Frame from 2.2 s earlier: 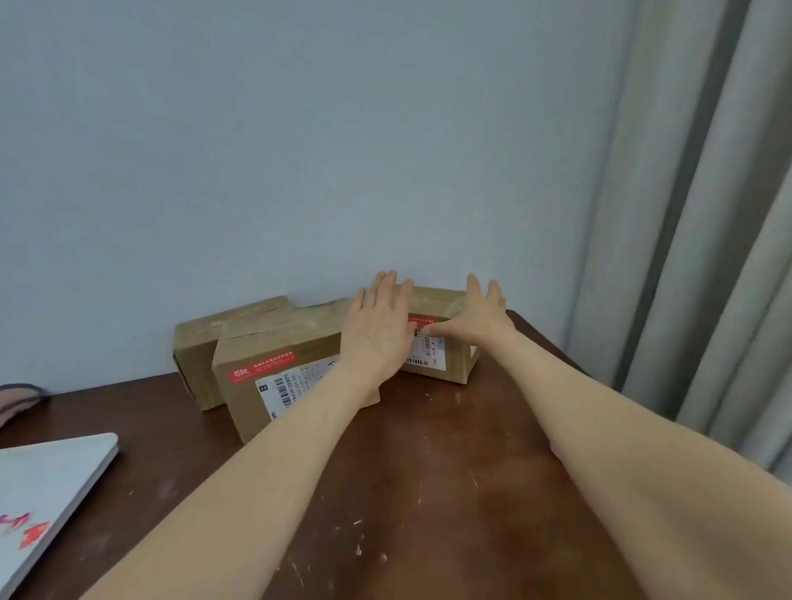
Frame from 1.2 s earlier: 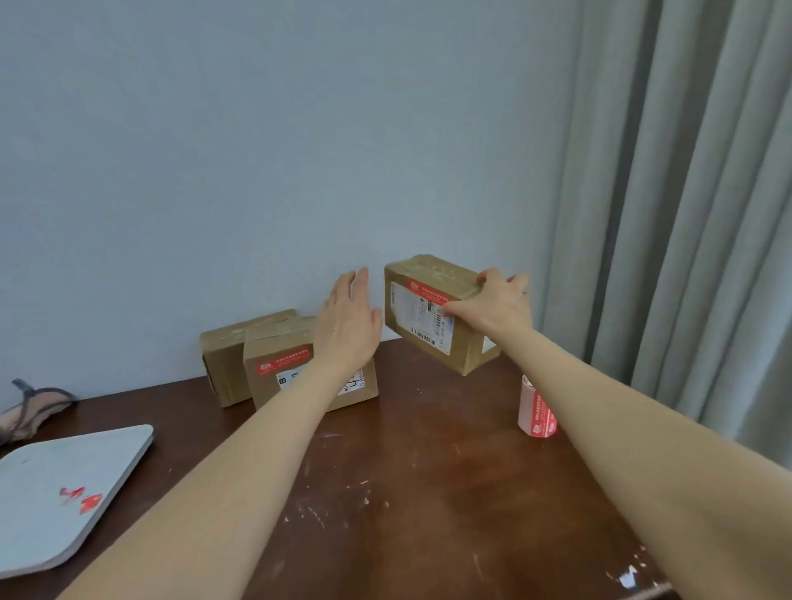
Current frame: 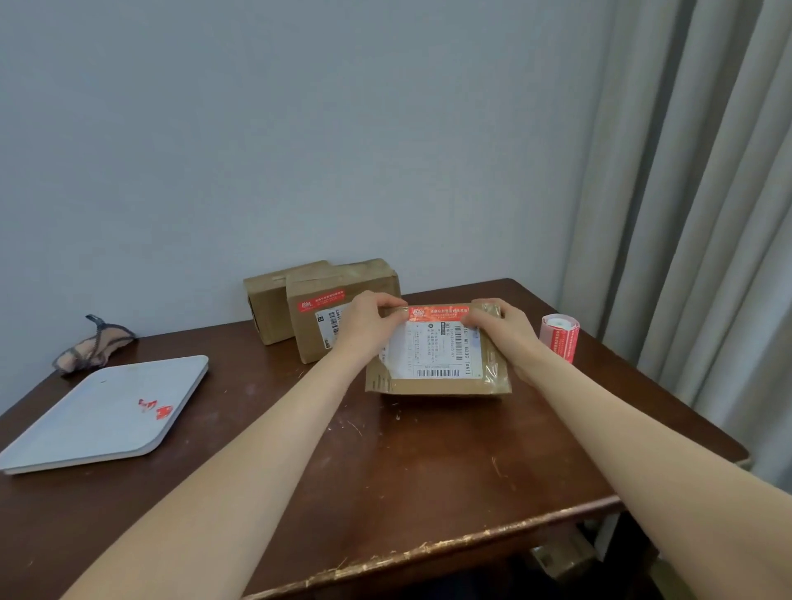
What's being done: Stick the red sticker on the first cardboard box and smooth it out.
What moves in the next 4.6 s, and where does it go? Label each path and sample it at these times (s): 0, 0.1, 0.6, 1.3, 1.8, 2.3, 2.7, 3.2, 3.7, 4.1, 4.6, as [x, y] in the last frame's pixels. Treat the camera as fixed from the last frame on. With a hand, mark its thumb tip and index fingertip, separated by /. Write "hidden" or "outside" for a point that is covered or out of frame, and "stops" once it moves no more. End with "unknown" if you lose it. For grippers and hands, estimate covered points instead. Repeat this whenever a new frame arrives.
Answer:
red sticker strip: [438, 313] [439, 310] [441, 309] [440, 308] [460, 307] stops
left hand: [407, 307]/[407, 301] [405, 303]/[406, 297] [410, 300]/[418, 296] [390, 298]/[406, 284] [456, 301]/[468, 294] [459, 297]/[470, 296] [459, 297]/[467, 300] [461, 297]/[470, 300] [461, 297]/[475, 292] [468, 295]/[469, 298] [470, 288]/[465, 294]
right hand: [461, 320]/[466, 308] [460, 317]/[467, 303] [473, 296]/[469, 305] stops

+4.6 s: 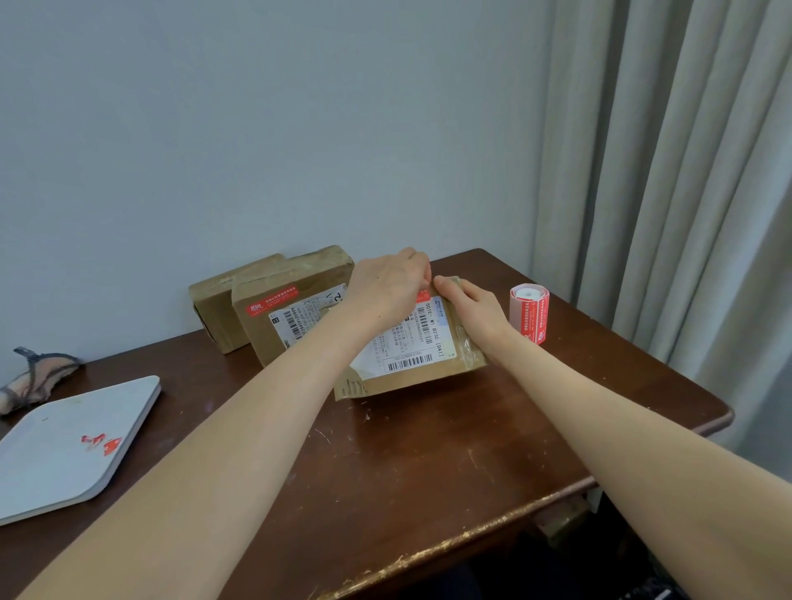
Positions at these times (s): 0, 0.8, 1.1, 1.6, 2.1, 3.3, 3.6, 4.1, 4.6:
red sticker strip: [421, 297] [419, 298] [415, 296] [396, 295] [394, 300] [394, 303] [394, 307] [395, 310] [398, 314]
left hand: [427, 269]/[422, 276] [425, 273]/[425, 284] [419, 274]/[422, 279] [378, 300]/[375, 285] [371, 295]/[374, 284] [364, 293]/[373, 283] [362, 294]/[373, 283] [365, 301]/[373, 288] [366, 309]/[373, 290]
right hand: [433, 278]/[425, 296] [433, 280]/[429, 301] [433, 281]/[429, 301] [433, 276]/[451, 270] [413, 287]/[427, 289] [419, 292]/[424, 299] [420, 296]/[424, 307] [418, 301]/[424, 313] [427, 303]/[432, 319]

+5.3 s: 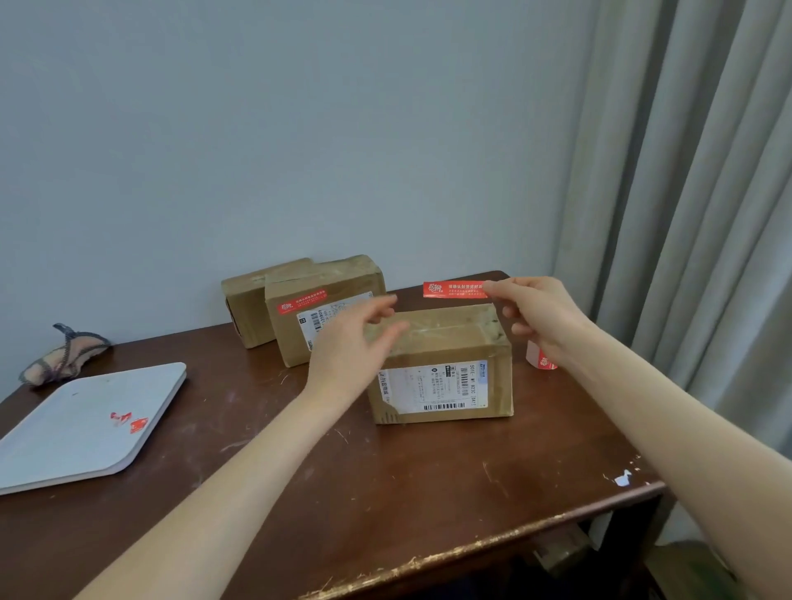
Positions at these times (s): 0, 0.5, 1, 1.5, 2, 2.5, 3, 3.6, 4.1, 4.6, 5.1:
red sticker strip: [455, 289] [430, 298] [430, 323] stops
left hand: [405, 318]/[398, 296] [405, 297]/[404, 299] [409, 315]/[405, 317] [412, 320]/[404, 314] [411, 324]/[402, 310] [424, 325]/[432, 314] [415, 333]/[407, 319] [431, 365]/[419, 325] [442, 368]/[428, 316] [431, 366]/[416, 311] [431, 367]/[400, 327]
right hand: [481, 285]/[486, 299] [453, 289]/[457, 303] [451, 313]/[461, 326] [453, 316]/[467, 330] [456, 321]/[470, 328] [434, 318]/[467, 317] [455, 310]/[454, 305] [428, 368]/[439, 329] [431, 373]/[435, 315] [439, 370]/[445, 308] [444, 370]/[463, 315]

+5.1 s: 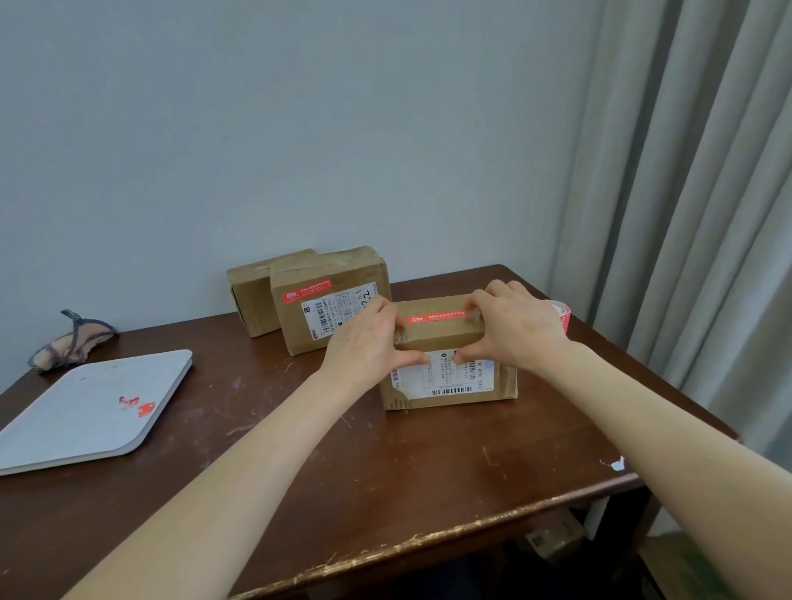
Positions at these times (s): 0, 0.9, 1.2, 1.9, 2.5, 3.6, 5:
cardboard box with white shipping label: [448, 351] [448, 351] [448, 351] [448, 351] [447, 349] [457, 303] [453, 333]
left hand: [434, 354]/[404, 316] [432, 352]/[416, 303] [429, 351]/[415, 312] [431, 351]/[419, 302] [415, 366]/[382, 290] [415, 279]/[398, 267] [453, 314]/[385, 266]
right hand: [447, 357]/[465, 305] [447, 350]/[461, 299] [447, 351]/[462, 313] [449, 351]/[460, 309] [472, 351]/[492, 275] [513, 262]/[514, 279] [479, 294]/[493, 325]

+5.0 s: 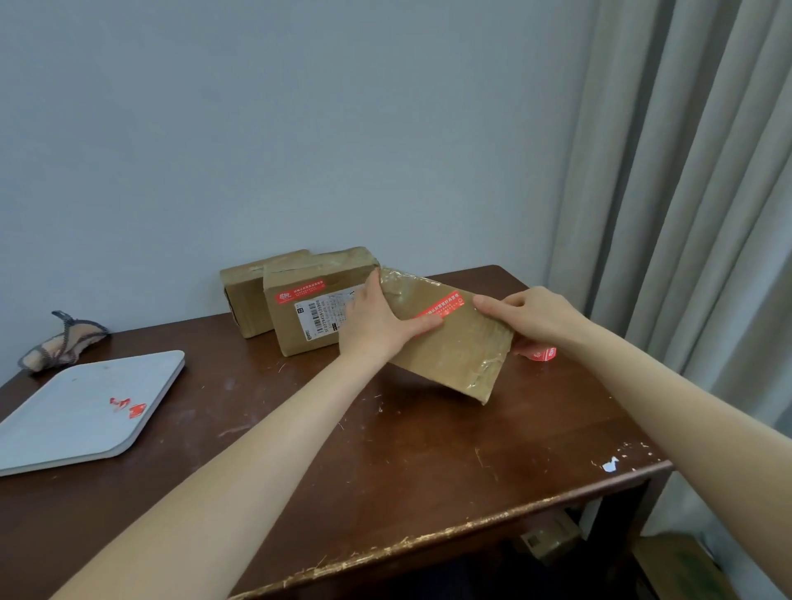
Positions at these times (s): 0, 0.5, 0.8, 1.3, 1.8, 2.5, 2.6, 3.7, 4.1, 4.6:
cardboard box with white shipping label: [445, 334] [451, 326] [460, 323] [463, 322] [461, 323] [458, 324] stops
left hand: [445, 315]/[377, 267] [418, 305]/[396, 251] [426, 302]/[411, 244] [429, 307]/[430, 279] [434, 300]/[425, 288] [430, 294]/[425, 295] [430, 294]/[425, 296] [430, 296]/[426, 295] [427, 297]/[420, 288] [422, 302]/[426, 294]
right hand: [471, 295]/[486, 326] [457, 323]/[470, 302] [455, 323]/[474, 301] [460, 320]/[479, 303] [462, 313]/[481, 303] stops

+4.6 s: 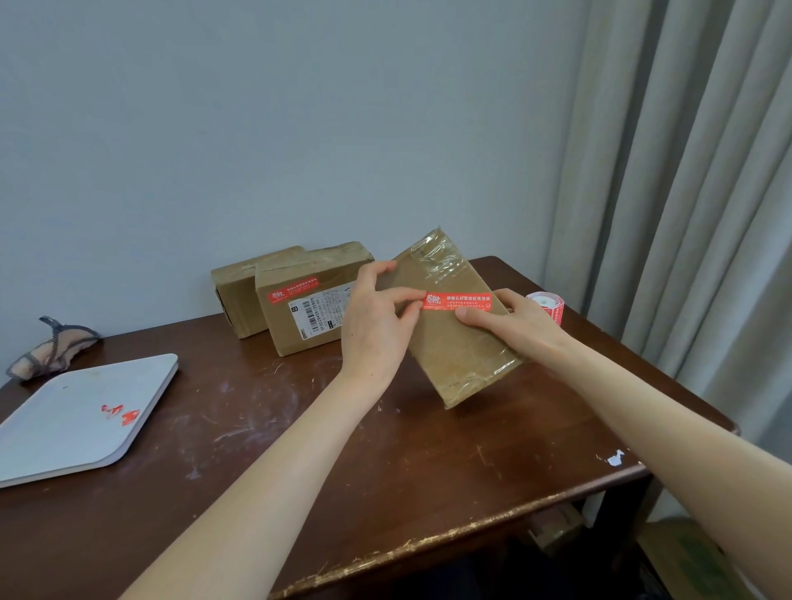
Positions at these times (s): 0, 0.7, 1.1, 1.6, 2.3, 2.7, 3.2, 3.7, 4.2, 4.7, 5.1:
left hand: [419, 298]/[423, 289] [424, 291]/[418, 291] [417, 288]/[414, 295] [412, 306]/[420, 288] [421, 292]/[418, 290] [420, 294]/[414, 290] [422, 292]/[418, 294] [424, 296]/[413, 297] [408, 296]/[410, 278] [414, 291]/[415, 297] [420, 292]/[408, 299]

